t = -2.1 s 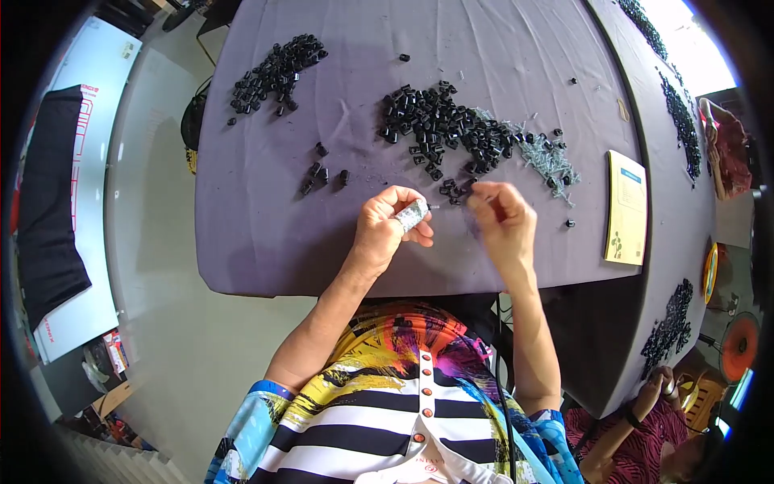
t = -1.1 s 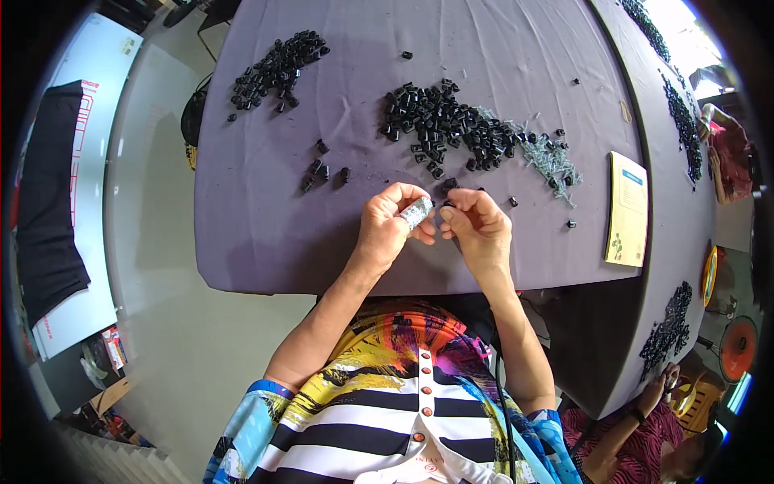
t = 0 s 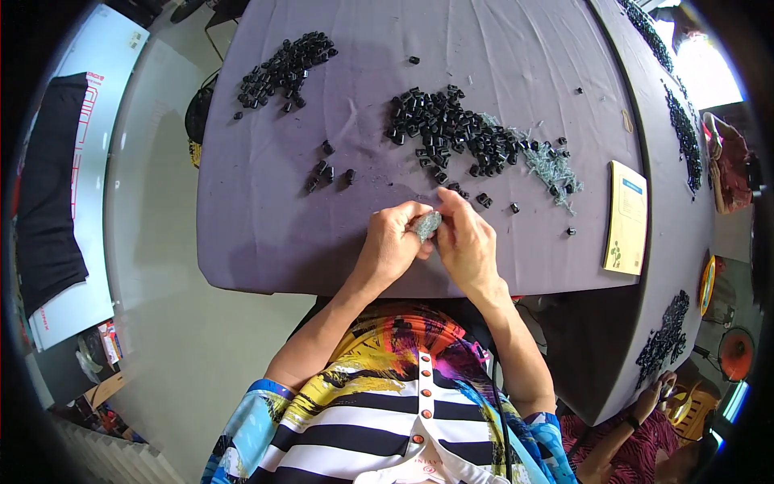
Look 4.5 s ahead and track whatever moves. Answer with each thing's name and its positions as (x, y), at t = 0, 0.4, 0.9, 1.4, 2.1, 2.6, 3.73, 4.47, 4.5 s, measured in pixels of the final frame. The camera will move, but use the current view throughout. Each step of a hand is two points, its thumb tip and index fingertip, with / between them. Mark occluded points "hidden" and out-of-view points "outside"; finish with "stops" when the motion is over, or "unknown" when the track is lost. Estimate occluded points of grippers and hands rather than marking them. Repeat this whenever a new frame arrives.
left hand: (427, 222)/(436, 213) (424, 220)/(427, 215) (423, 218)/(423, 222) (417, 211)/(420, 212) (416, 214)/(418, 217) (406, 218)/(412, 221) (373, 183)/(376, 170) (413, 159)/(418, 150) (411, 159)/(417, 151)
right hand: (444, 221)/(440, 193) (432, 230)/(427, 179) (424, 234)/(419, 179) (428, 225)/(423, 189) (430, 222)/(430, 213) (423, 228)/(422, 217) (557, 203)/(557, 196) (553, 195)/(555, 197) (550, 195)/(552, 195)

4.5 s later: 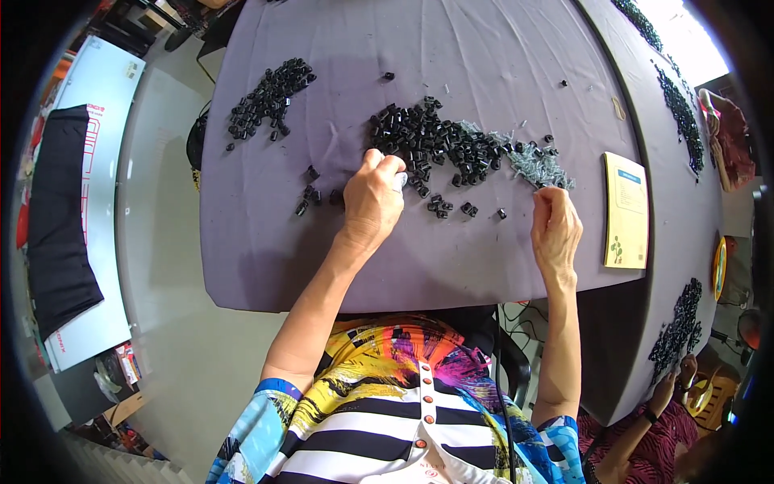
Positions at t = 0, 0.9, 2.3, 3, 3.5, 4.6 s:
left hand: (396, 175)/(400, 167) (463, 224)/(475, 219) (459, 224)/(471, 224) (458, 222)/(467, 223) (463, 229)/(471, 240) (442, 233)/(455, 217)

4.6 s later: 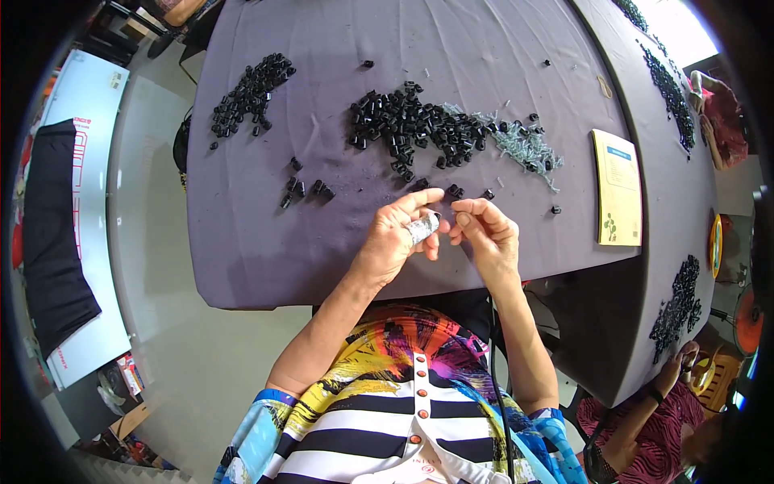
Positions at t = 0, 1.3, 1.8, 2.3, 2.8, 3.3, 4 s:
small black plastic cap: (437, 217) (427, 223) (415, 213) (403, 204) (405, 200) (406, 202) hidden
thin grey plastic pin: (451, 214) hidden (427, 222) (409, 200) (411, 199) hidden hidden
black plastic cap: hidden hidden hidden hidden (430, 182) (412, 197) hidden
left hand: (429, 217)/(442, 200) (418, 220)/(419, 215) (415, 226)/(424, 220) (393, 208)/(398, 202) (395, 205)/(401, 198) (394, 211)/(404, 199) (392, 214)/(401, 201)
right hand: (459, 214)/(452, 207) (435, 225)/(428, 221) (433, 225)/(432, 214) (434, 186)/(429, 173) (431, 186)/(426, 172) (415, 202)/(411, 190) (413, 217)/(407, 206)

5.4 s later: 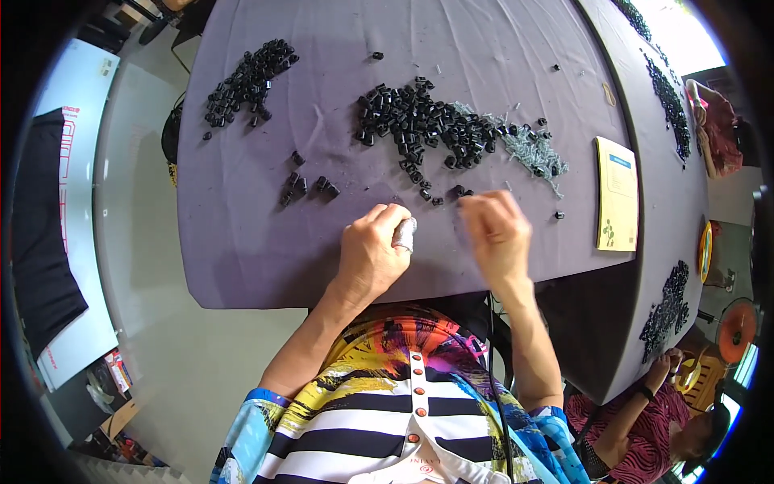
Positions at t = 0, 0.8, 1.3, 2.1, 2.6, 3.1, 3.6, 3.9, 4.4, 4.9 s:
small black plastic cap: hidden hidden (426, 218) (416, 211) (411, 204) (412, 203) hidden hidden hidden hidden
black plastic cap: hidden (468, 195) (468, 195) (468, 195) (461, 186) (430, 198) (417, 204) (415, 206) hidden hidden
left hand: (403, 221)/(404, 216) (427, 209)/(438, 195) (418, 220)/(427, 213) (407, 215)/(415, 207) (402, 207)/(410, 197) (404, 206)/(412, 197) (405, 208)/(415, 200) (406, 212)/(415, 203) (400, 222)/(408, 208) (397, 219)/(404, 218)
right hand: (471, 207)/(467, 202) (497, 214)/(495, 210) (446, 221)/(445, 219) (433, 219)/(437, 209) (469, 192)/(470, 181) (436, 200)/(433, 189) (423, 208)/(419, 197) (421, 212)/(416, 200) (423, 225)/(414, 207) (417, 226)/(414, 215)

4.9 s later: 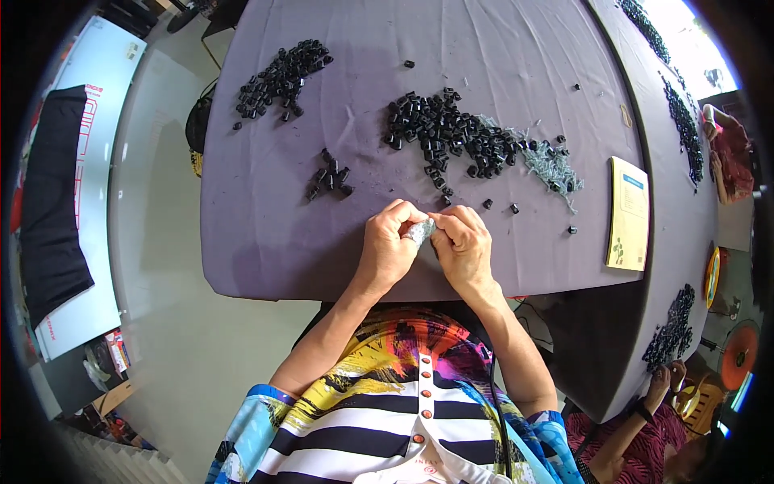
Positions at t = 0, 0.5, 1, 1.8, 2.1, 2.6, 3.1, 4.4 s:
small black plastic cap: (487, 203) (487, 203) (487, 203) (487, 203) (487, 203) (474, 214) (461, 224) (437, 200)
left hand: (416, 223)/(424, 221) (411, 225)/(420, 225) (413, 228)/(423, 223) (389, 199)/(394, 190) (472, 214)/(483, 200) (471, 219)/(479, 212) (451, 225)/(466, 213) (427, 200)/(433, 192)
right hand: (435, 231)/(433, 219) (430, 229)/(428, 223) (432, 228)/(430, 221) (531, 172)/(530, 166) (535, 193)/(535, 188) (500, 223)/(500, 218) (477, 226)/(473, 221) (475, 177)/(468, 165)

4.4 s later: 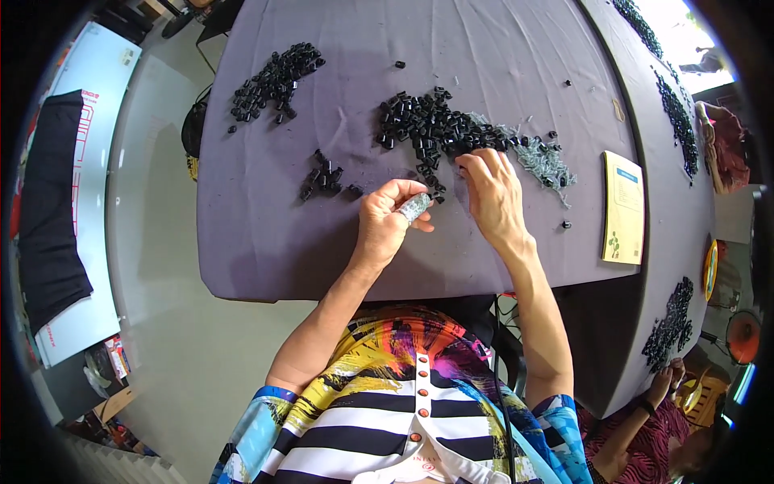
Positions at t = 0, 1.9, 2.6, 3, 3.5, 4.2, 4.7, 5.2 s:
left hand: (421, 198)/(427, 190) (405, 225)/(420, 209) (406, 222)/(415, 220) (406, 225)/(420, 212) (373, 195)/(376, 188) (427, 190)/(441, 182) (428, 194)/(432, 188) (427, 207)/(437, 202)
right hand: (468, 174)/(460, 162) (429, 232)/(417, 210) (424, 225)/(421, 216) (427, 223)/(426, 218) (525, 167)/(526, 163) (505, 190)/(506, 185) (467, 207)/(463, 200) (451, 209)/(447, 202)

